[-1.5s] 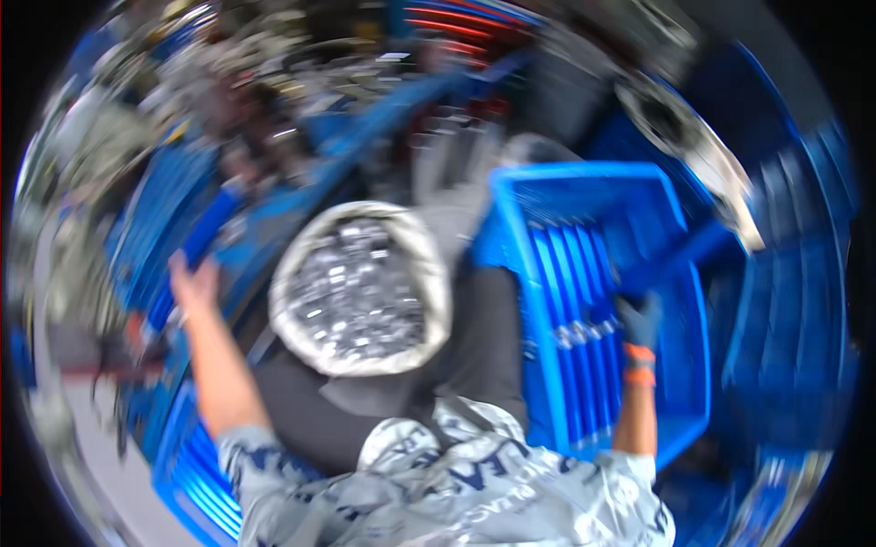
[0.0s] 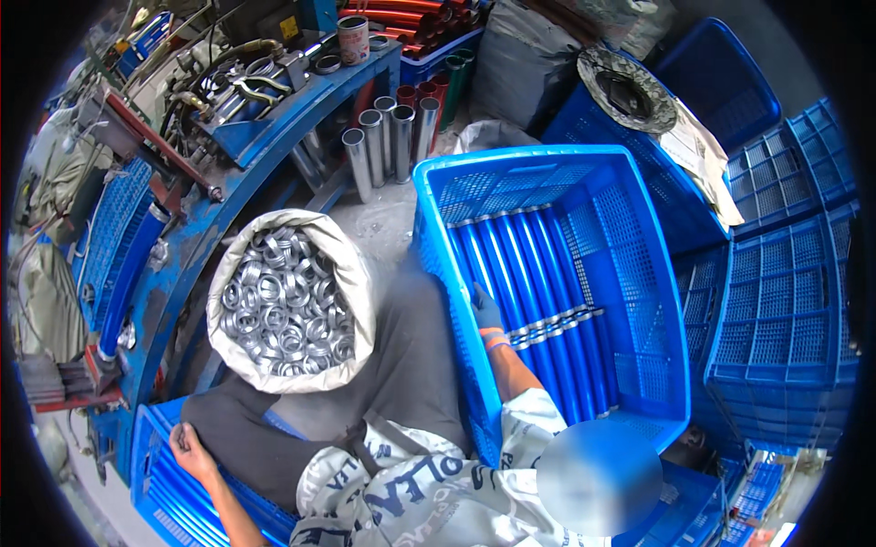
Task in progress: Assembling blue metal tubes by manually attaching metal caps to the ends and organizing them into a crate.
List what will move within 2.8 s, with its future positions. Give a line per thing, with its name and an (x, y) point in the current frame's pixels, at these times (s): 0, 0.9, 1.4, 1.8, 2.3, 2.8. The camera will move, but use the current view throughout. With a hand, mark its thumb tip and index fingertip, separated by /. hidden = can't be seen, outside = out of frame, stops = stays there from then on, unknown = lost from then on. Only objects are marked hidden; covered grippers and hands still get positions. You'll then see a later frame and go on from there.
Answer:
left hand: (185, 427)/(179, 424) (237, 415)/(227, 397) outside outside/(531, 539) outside/(575, 545) outside
right hand: (462, 304)/(473, 283) (482, 269)/(492, 240) (258, 264)/(273, 267) (221, 301)/(215, 299) (239, 469)/(241, 445) outside

